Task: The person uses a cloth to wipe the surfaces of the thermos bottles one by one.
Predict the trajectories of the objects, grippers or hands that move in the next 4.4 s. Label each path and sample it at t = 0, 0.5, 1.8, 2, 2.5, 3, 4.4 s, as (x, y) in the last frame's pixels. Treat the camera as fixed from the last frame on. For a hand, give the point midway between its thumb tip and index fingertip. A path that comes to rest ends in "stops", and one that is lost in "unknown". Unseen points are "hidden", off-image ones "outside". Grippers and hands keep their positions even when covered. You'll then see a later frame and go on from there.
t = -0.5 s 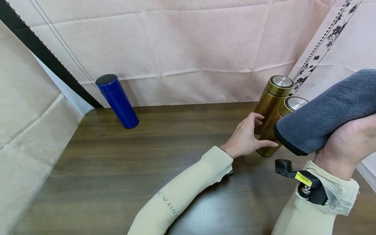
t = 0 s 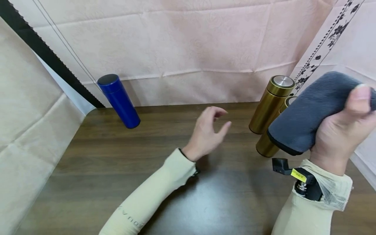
blue thermos bottle: (120, 102) (120, 102) (118, 99) (119, 100) (137, 101) (172, 118) (196, 137)
dark gray cloth: hidden (291, 112) (257, 114) (256, 114) (252, 115) (248, 116) (233, 113)
left hand: (227, 118) (164, 102) (115, 90) (116, 90) (135, 91) (172, 109) (196, 131)

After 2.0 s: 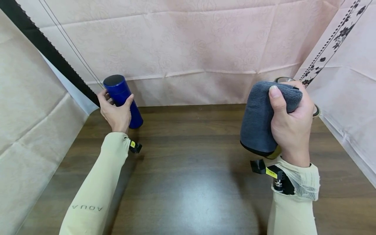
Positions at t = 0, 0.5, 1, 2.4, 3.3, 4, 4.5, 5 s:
blue thermos bottle: (123, 100) (141, 102) (176, 119) (200, 138) stops
dark gray cloth: (261, 116) (257, 117) (252, 118) (238, 114) (227, 129) (223, 148) (216, 158) (216, 162)
left hand: (120, 90) (139, 91) (176, 110) (200, 133) (199, 117) (203, 121) stops
right hand: (271, 89) (265, 90) (250, 95) (230, 104) (231, 116) (220, 146) (218, 165) (216, 167)

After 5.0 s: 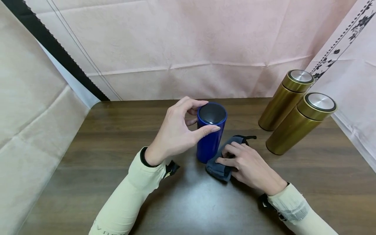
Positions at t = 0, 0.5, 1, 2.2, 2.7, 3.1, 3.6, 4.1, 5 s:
dark gray cloth: (223, 159) (232, 145) (229, 141) (229, 160) (227, 144) (223, 148) (219, 159) (222, 166) (232, 146)
right hand: (223, 164) (230, 145) (223, 143) (207, 164) (213, 147) (194, 143) (189, 153) (195, 162) (238, 135)

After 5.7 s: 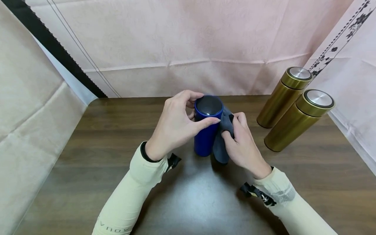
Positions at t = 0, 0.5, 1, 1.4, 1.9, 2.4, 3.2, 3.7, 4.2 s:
dark gray cloth: (223, 135) (221, 156) (226, 152) (230, 138) (225, 136) (229, 135) (235, 133) hidden hidden
right hand: (222, 126) (209, 137) (223, 136) (229, 120) (213, 118) unknown

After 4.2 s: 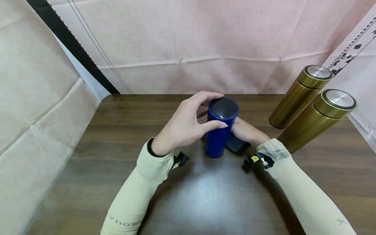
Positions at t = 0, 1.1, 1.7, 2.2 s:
dark gray cloth: hidden (270, 116) (236, 113) (226, 102)
left hand: (223, 111) (216, 126) stops

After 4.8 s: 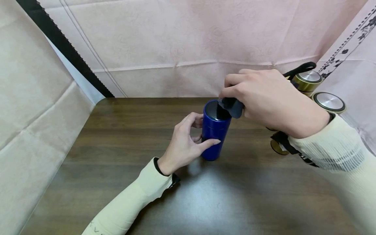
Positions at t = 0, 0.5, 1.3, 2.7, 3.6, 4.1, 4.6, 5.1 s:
blue thermos bottle: (215, 131) (214, 133) (215, 131) (214, 131) (215, 131) (207, 122) (186, 105) (174, 99)
dark gray cloth: (232, 107) (227, 123) (233, 106) (241, 109) (255, 129) (252, 132) (246, 144) (248, 150)
left hand: (212, 130) (213, 131) (213, 131) (212, 131) (213, 133) (206, 123) (186, 105) (169, 96)
right hand: (234, 102) (227, 116) (236, 100) (239, 102) (248, 107) (249, 109) (239, 127) (240, 140)

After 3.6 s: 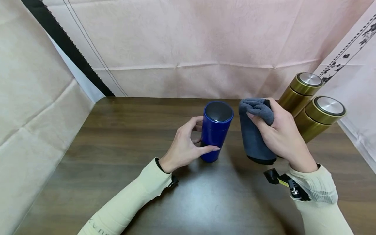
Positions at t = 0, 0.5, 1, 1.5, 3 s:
blue thermos bottle: (215, 132) (207, 123) (186, 106) (175, 99) (173, 98)
dark gray cloth: (255, 131) (252, 134) (246, 146) (248, 152) (228, 149)
left hand: (213, 134) (206, 125) (186, 105) (170, 96) (162, 91)
right hand: (249, 109) (249, 111) (239, 129) (240, 142) (222, 128)

